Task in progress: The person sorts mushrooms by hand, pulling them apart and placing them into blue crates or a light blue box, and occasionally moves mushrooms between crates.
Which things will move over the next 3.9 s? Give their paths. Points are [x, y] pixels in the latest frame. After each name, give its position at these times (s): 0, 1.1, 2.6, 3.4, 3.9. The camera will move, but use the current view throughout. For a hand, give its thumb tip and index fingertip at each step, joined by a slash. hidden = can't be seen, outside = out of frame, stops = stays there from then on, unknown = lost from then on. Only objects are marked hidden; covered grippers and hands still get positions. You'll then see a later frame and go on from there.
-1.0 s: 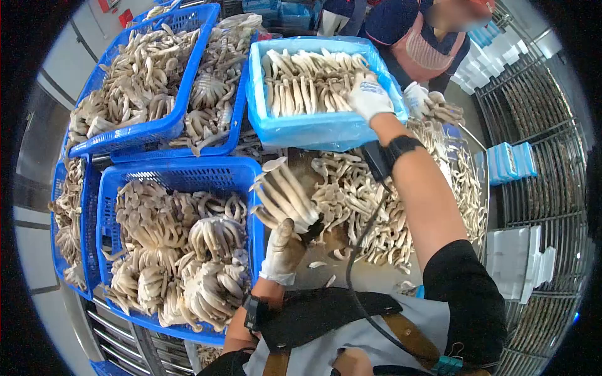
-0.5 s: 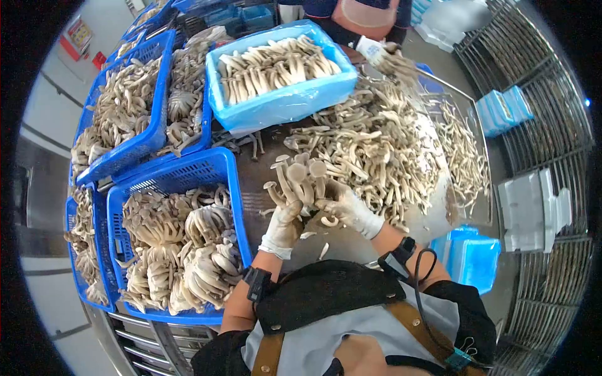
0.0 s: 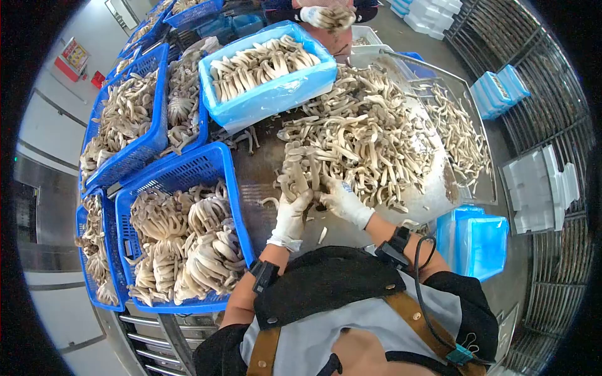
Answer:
cluster of long-stemmed mushrooms: [300, 174] [297, 175] [286, 170] [296, 161] [296, 161]
large pale-stemmed mushroom piece: hidden [321, 171] [279, 63] hidden hidden
left hand: [311, 193]/[305, 178] [306, 194]/[301, 179] [275, 180]/[267, 168] [334, 215]/[329, 203] [294, 197]/[290, 192]
right hand: [316, 196]/[314, 182] [315, 170]/[311, 158] [274, 71]/[277, 64] [362, 190]/[362, 184] [329, 158]/[326, 155]

